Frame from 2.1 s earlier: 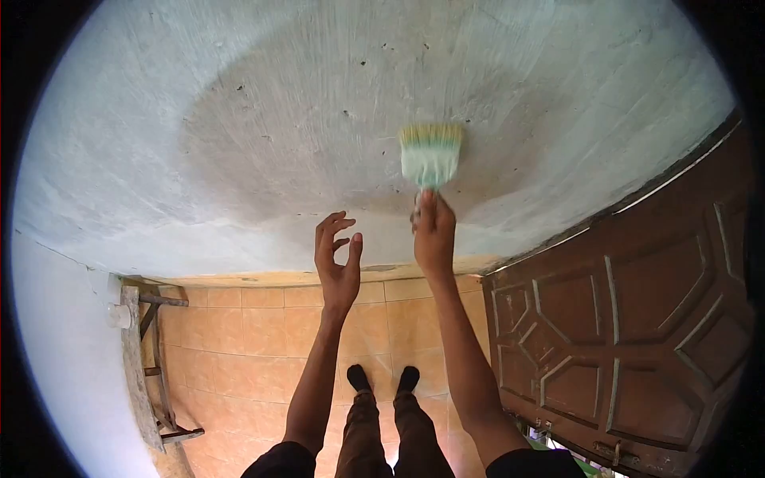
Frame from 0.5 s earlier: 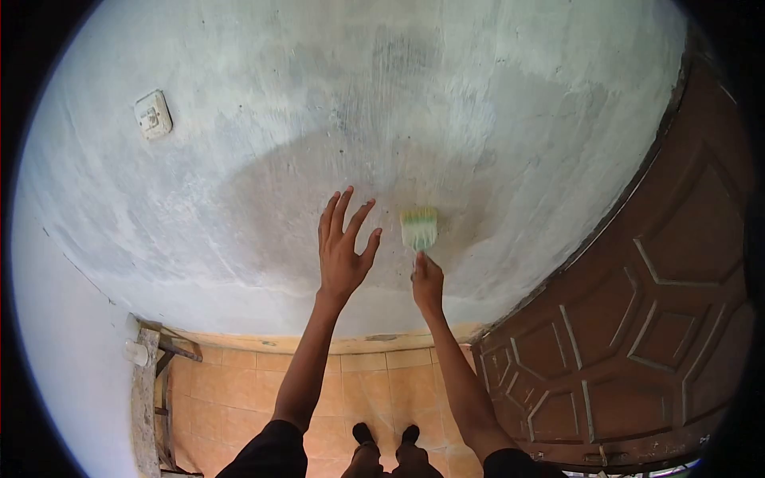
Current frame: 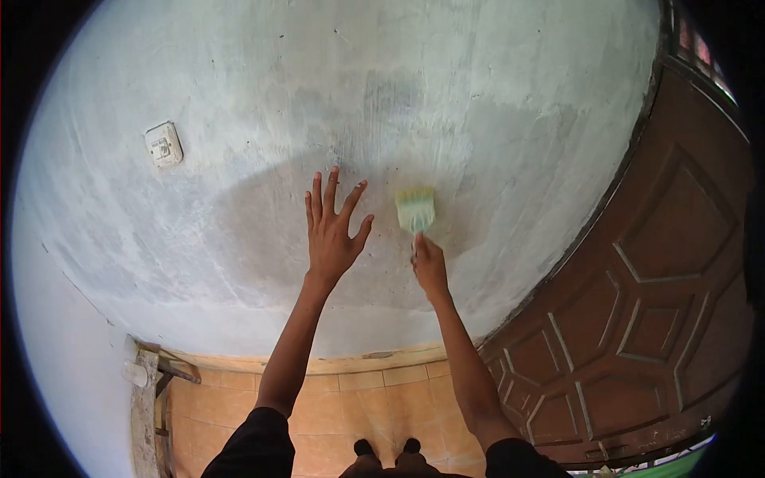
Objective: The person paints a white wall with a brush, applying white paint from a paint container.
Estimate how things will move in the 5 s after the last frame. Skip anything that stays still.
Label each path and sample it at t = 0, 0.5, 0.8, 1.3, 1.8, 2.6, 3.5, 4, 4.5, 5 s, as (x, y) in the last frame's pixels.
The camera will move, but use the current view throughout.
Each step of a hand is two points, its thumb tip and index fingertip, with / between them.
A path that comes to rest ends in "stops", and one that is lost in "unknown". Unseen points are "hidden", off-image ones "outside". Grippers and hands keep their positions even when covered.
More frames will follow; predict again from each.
wide green paintbrush: (416, 213) (437, 203) (447, 115) (446, 98) (448, 119) (460, 186) (429, 223) (421, 251) (407, 277) (408, 309)
right hand: (420, 231)/(416, 253) (438, 224)/(432, 246) (452, 148)/(445, 176) (451, 124)/(441, 148) (449, 145)/(443, 171) (458, 211)/(451, 232) (431, 241)/(429, 262) (421, 266)/(416, 284) (408, 289)/(407, 306) (411, 317)/(413, 331)

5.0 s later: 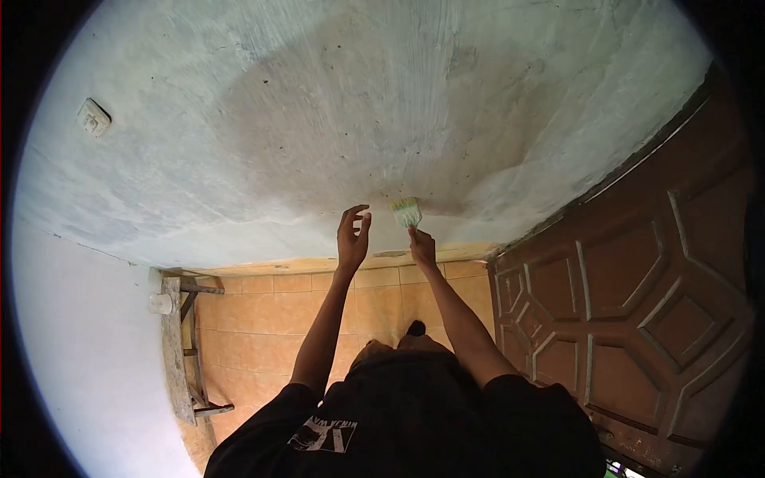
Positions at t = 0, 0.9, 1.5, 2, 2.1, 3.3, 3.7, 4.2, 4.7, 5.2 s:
wide green paintbrush: (408, 215) (406, 184) outside (401, 62) (400, 106) (401, 226) (337, 239) (213, 300) (163, 322) (118, 305)
left hand: (369, 215)/(366, 207) (380, 219)/(376, 213) (375, 203)/(374, 193) (367, 210)/(365, 200) (366, 213)/(365, 205) (363, 246)/(364, 241) (332, 284)/(334, 279) (218, 331)/(221, 326) (162, 350)/(163, 345) (123, 327)/(125, 324)
right hand: (410, 226)/(414, 241) (413, 202)/(406, 217) (419, 39)/(404, 71) (399, 94)/(399, 123) (398, 136)/(395, 161) (400, 244)/(396, 260) (343, 259)/(347, 277) (222, 316)/(233, 325) (170, 331)/(179, 339) (121, 307)/(129, 312)

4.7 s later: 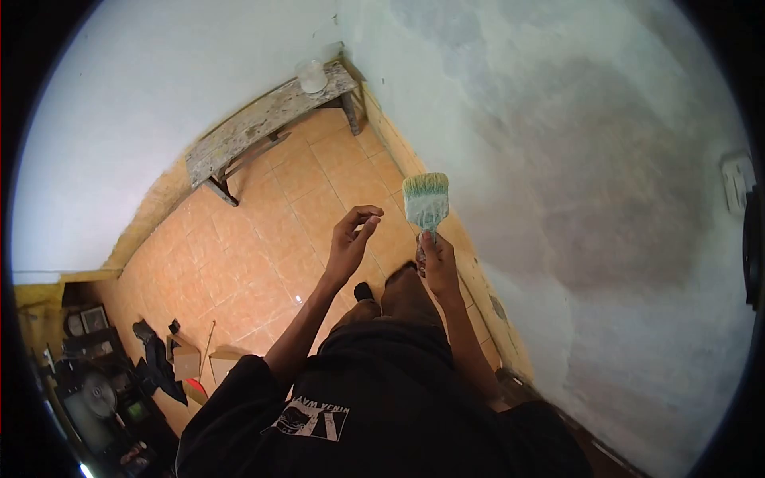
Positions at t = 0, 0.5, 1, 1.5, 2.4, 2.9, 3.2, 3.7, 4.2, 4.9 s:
wide green paintbrush: (426, 204) (358, 64) (297, 38) (301, 28) (307, 64) stops
left hand: (376, 221)/(380, 213) (328, 91)/(331, 89) (274, 49)/(277, 49) (285, 52)/(287, 55) (294, 66)/(295, 64) stops
right hand: (426, 232)/(421, 250) (366, 77)/(367, 97) (304, 44)/(308, 56) (307, 31)/(308, 40) (309, 64)/(313, 61) (310, 68)/(313, 66) stops

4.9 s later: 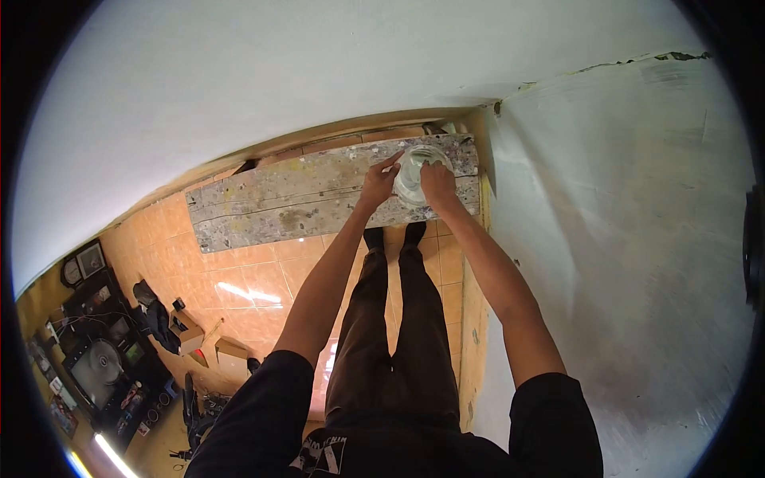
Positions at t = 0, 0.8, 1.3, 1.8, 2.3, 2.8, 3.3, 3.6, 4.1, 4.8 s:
wide green paintbrush: (423, 161) (414, 173) (419, 179) (411, 170) (417, 168) (416, 180) (420, 165) (420, 168) (418, 180) (417, 178)

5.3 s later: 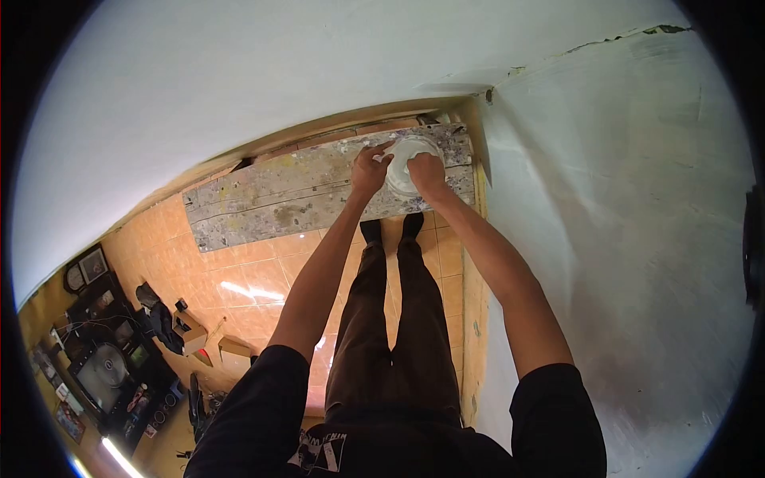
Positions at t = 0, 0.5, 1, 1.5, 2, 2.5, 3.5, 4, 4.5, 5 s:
wide green paintbrush: (410, 164) (410, 171) (415, 165) (423, 171) (488, 241) (553, 439) outside outside outside outside
left hand: (392, 157)/(392, 141) (393, 158)/(392, 142) (394, 155)/(389, 139) (377, 188)/(376, 177) (407, 254)/(420, 237) (502, 459)/(513, 440) outside outside outside outside
right hand: (416, 168)/(416, 168) (420, 174)/(419, 174) (427, 169)/(437, 169) (438, 200)/(437, 211) (480, 280)/(467, 285) (527, 457)/(515, 440) outside outside outside outside

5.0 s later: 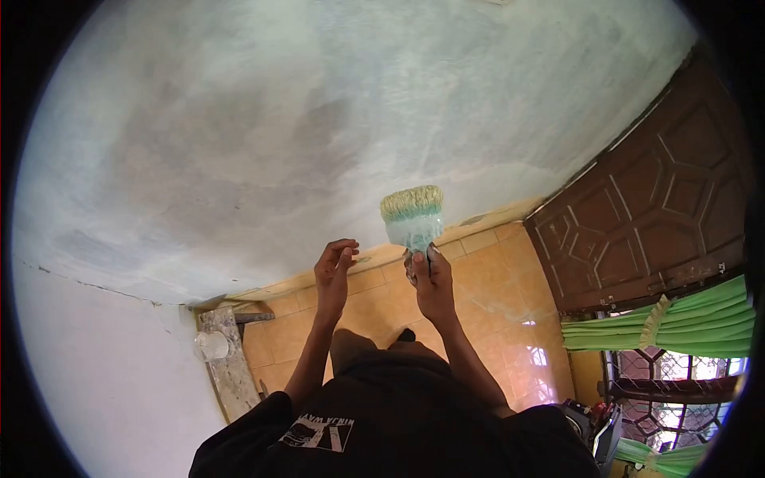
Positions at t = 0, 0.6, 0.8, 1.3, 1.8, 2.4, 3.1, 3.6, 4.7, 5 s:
wide green paintbrush: (412, 221) (503, 161) (524, 152) (569, 142) (589, 143) (614, 117) (633, 67) (631, 73) (641, 66) (632, 70)
left hand: (349, 249)/(354, 244) (450, 177)/(454, 174) (474, 163)/(478, 162) (534, 159)/(532, 158) (557, 153)/(555, 153) (575, 148)/(573, 148) (591, 147)/(589, 146) (594, 144)/(591, 143) (603, 104)/(602, 85) unknown
right hand: (416, 254)/(406, 260) (505, 185)/(495, 190) (524, 173)/(513, 178) (575, 157)/(566, 163) (594, 161)/(587, 165) (619, 133)/(608, 134) (635, 82)/(626, 83) (634, 89)/(626, 92) (642, 81)/(635, 84) (633, 84)/(626, 89)

